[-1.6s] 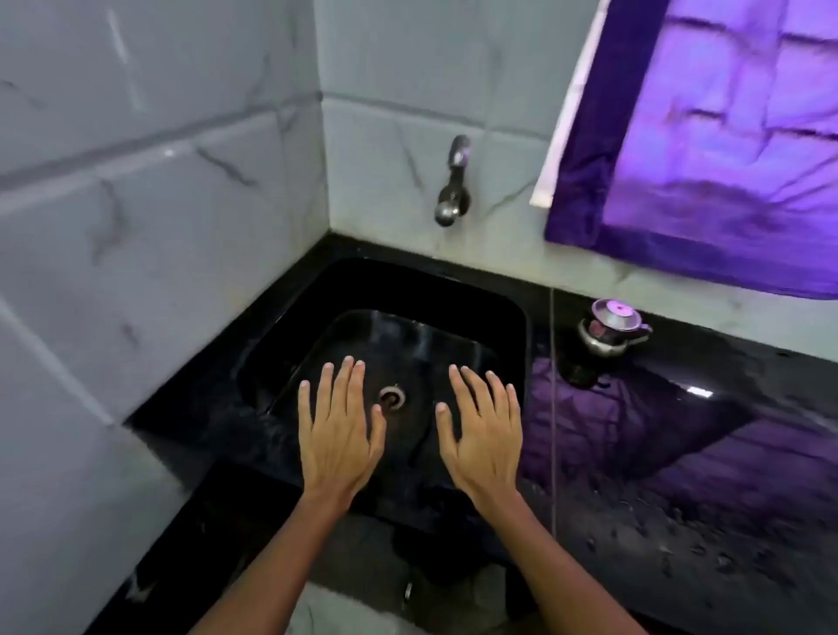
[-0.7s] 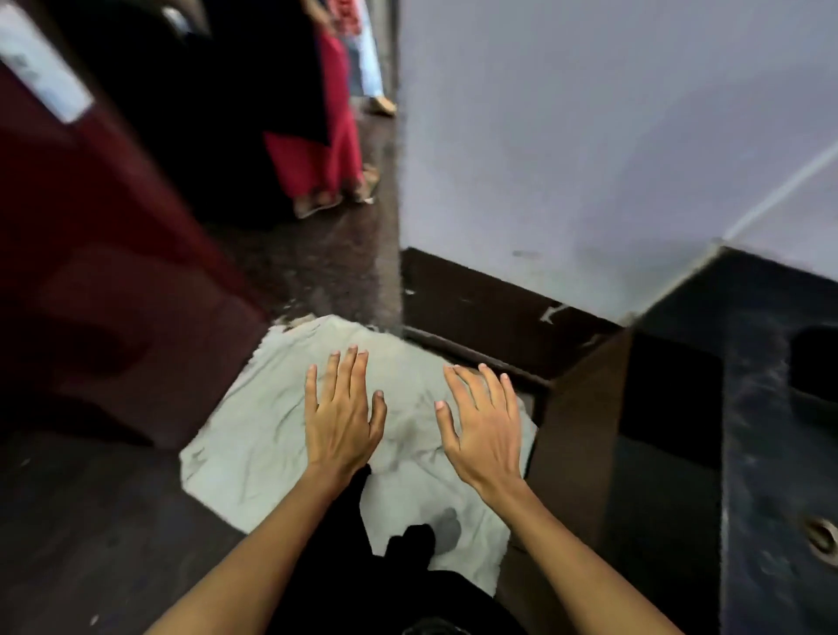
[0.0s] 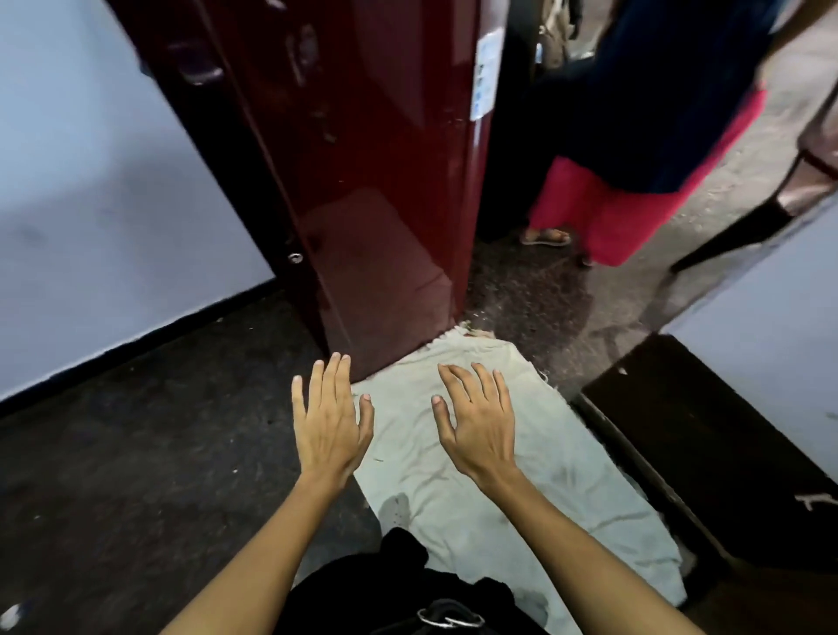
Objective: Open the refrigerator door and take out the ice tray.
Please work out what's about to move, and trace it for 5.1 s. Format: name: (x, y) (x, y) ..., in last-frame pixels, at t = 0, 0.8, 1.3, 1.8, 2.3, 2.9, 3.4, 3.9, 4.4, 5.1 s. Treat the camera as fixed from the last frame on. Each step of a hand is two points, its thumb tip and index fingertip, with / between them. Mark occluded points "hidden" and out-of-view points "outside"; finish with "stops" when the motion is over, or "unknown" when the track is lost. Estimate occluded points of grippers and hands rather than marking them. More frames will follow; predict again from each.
maroon refrigerator door: (360, 170) (360, 170) (384, 125) (375, 125) (377, 156) (429, 200) (506, 189) (536, 180) (533, 172) (507, 200)
left hand: (361, 397)/(338, 365) (258, 232)/(227, 208) (262, 197)/(247, 185) (266, 202)/(252, 186) (350, 255)/(334, 241) (488, 302)/(442, 294) (620, 291)/(580, 272) (698, 261)/(679, 245) (739, 238)/(717, 223) (699, 273)/(682, 253)
right hand: (440, 395)/(444, 371) (238, 163)/(259, 134) (211, 132)/(232, 118) (227, 147)/(235, 124) (330, 203)/(322, 183) (577, 241)/(580, 205) (661, 271)/(703, 232) (712, 267)/(749, 230) (751, 241)/(769, 206) (736, 273)/(754, 251)

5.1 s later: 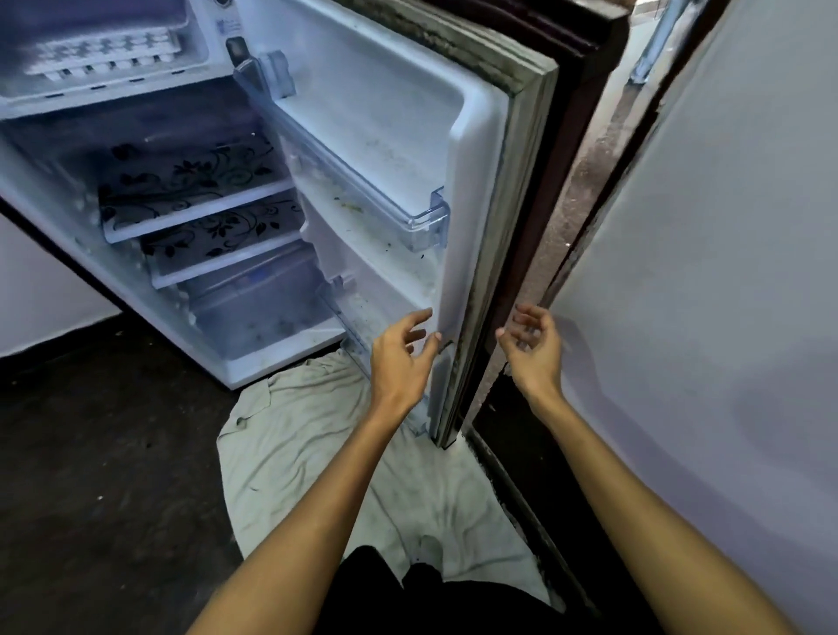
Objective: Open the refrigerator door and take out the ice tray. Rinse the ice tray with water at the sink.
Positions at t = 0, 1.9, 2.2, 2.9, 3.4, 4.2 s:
white plastic ice tray: (102, 55) (113, 54) (107, 53) (158, 199) (297, 375) outside
left hand: (437, 329)/(429, 306) (72, 41)/(46, 58) (64, 59)/(30, 56) (90, 224)/(50, 196) (220, 390)/(217, 336) outside/(545, 581)
right hand: (499, 328)/(517, 306) (152, 37)/(179, 36) (156, 24)/(172, 33) (234, 172)/(245, 169) (383, 399)/(376, 380) outside

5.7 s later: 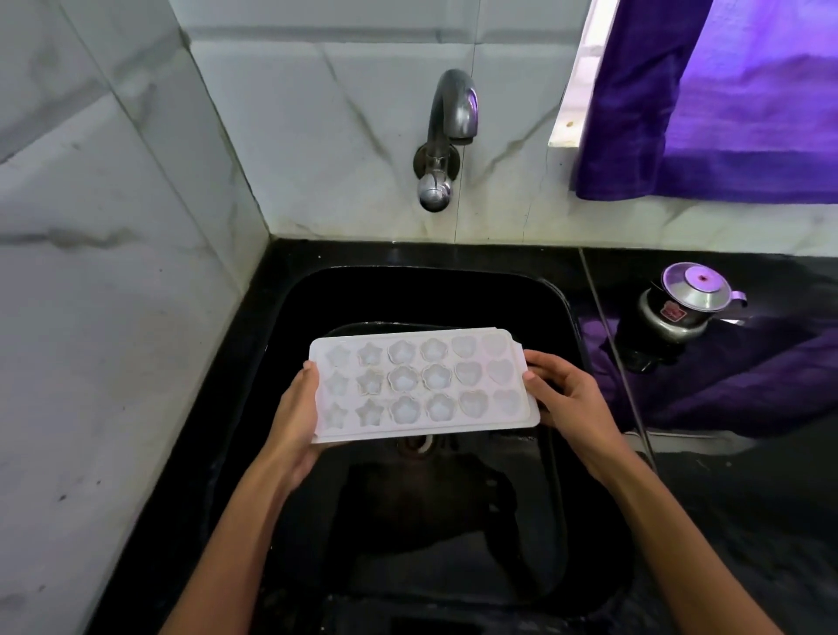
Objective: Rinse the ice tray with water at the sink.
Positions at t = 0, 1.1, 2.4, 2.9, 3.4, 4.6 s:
white plastic ice tray: (422, 382) (421, 315) (403, 325) (404, 318) (413, 311) (448, 297)
left hand: (309, 358)/(345, 361) (332, 290)/(353, 294) (316, 301)/(341, 307) (314, 294)/(336, 299) (322, 289)/(340, 291) (354, 271)/(374, 273)
right hand: (525, 374)/(517, 355) (426, 167)/(426, 188) (426, 317)/(448, 277) (393, 328)/(424, 273) (398, 330)/(428, 276) (429, 304)/(459, 258)

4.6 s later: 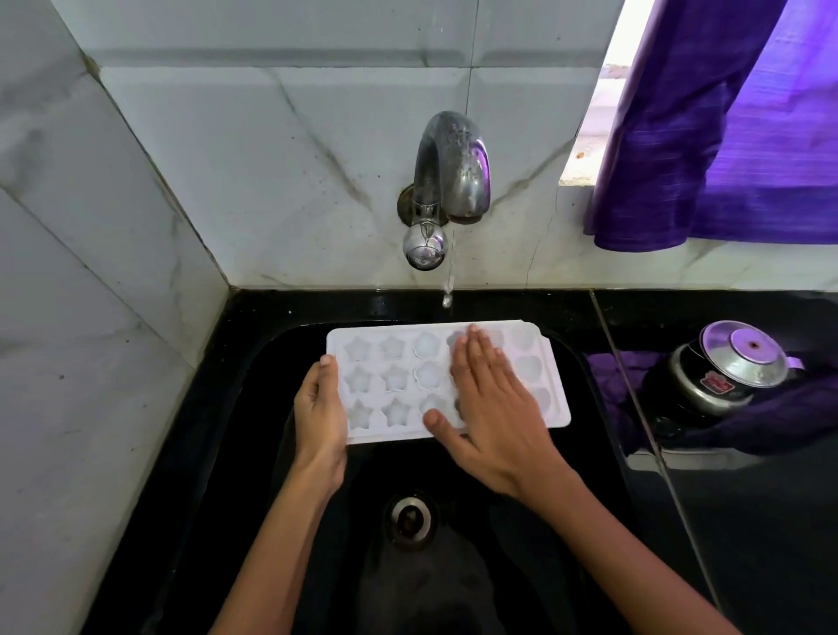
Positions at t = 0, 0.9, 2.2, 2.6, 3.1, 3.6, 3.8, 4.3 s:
white plastic ice tray: (446, 380) (490, 377) (512, 359) (501, 352) (406, 354) (499, 357) (484, 350) (448, 353)
left hand: (326, 352)/(353, 353) (366, 343)/(391, 347) (397, 321)/(422, 334) (391, 342)/(417, 334) (305, 333)/(331, 328) (385, 335)/(415, 329) (371, 334)/(407, 334) (335, 328)/(365, 325)
right hand: (425, 410)/(459, 332) (411, 400)/(414, 331) (459, 425)/(464, 355) (389, 363)/(393, 322) (461, 342)/(475, 294) (397, 363)/(397, 322) (402, 388)/(385, 345) (543, 326)/(562, 303)

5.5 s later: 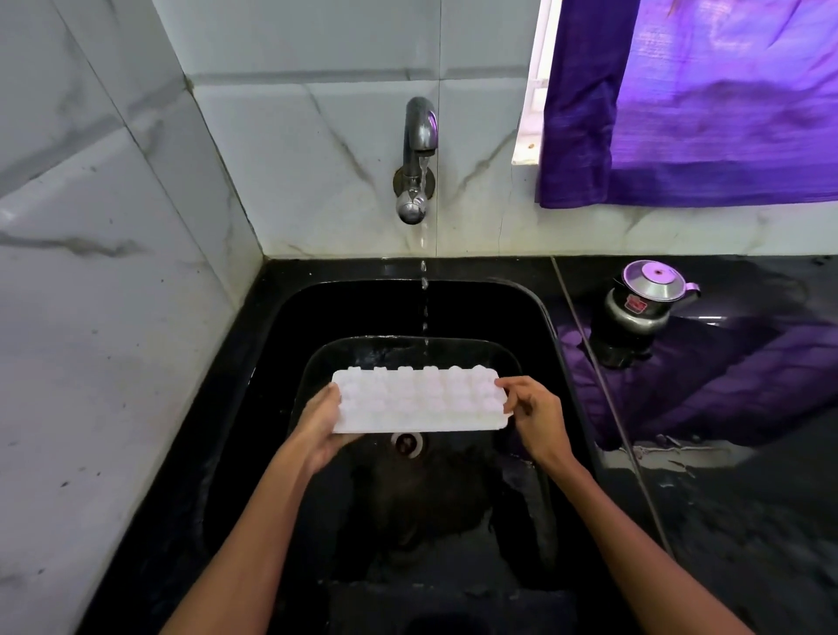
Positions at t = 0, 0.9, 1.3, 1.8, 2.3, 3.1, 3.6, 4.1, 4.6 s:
white plastic ice tray: (420, 399) (375, 317) (386, 310) (408, 294) (419, 294) (460, 292) (473, 293) (480, 294) (482, 293)
left hand: (337, 383)/(360, 387) (300, 315)/(305, 301) (308, 311)/(313, 298) (327, 297)/(332, 283) (341, 296)/(343, 284) (377, 283)/(384, 272) (392, 280)/(399, 271) (405, 282)/(407, 277) (406, 278)/(412, 272)
right hand: (524, 408)/(509, 415) (406, 308)/(423, 271) (404, 311)/(412, 273) (420, 306)/(427, 266) (419, 301)/(425, 263) (412, 290)/(419, 253) (416, 295)/(428, 256) (406, 296)/(404, 269) (405, 290)/(402, 260)

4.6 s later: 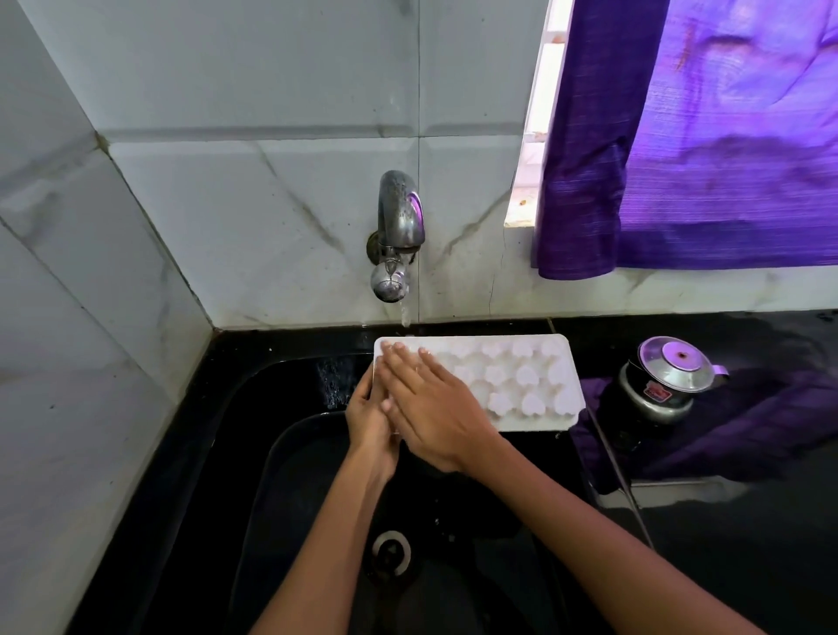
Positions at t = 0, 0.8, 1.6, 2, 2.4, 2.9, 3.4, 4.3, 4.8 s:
white plastic ice tray: (478, 384) (450, 384) (317, 399) (359, 387) (433, 388) (475, 379) (375, 397) (393, 437) (414, 557)
left hand: (386, 369)/(393, 357) (363, 369)/(368, 361) (201, 400)/(227, 394) (250, 383)/(282, 377) (338, 379)/(359, 372) (386, 369)/(397, 362) (281, 401)/(290, 384) (294, 450)/(314, 429) (285, 530)/(344, 548)
right hand: (385, 394)/(380, 350) (508, 386)/(539, 344) (424, 372)/(412, 349) (457, 371)/(452, 347) (528, 381)/(522, 357) (570, 380)/(564, 355) (470, 374)/(467, 352) (492, 417)/(491, 386) (522, 547)/(526, 552)

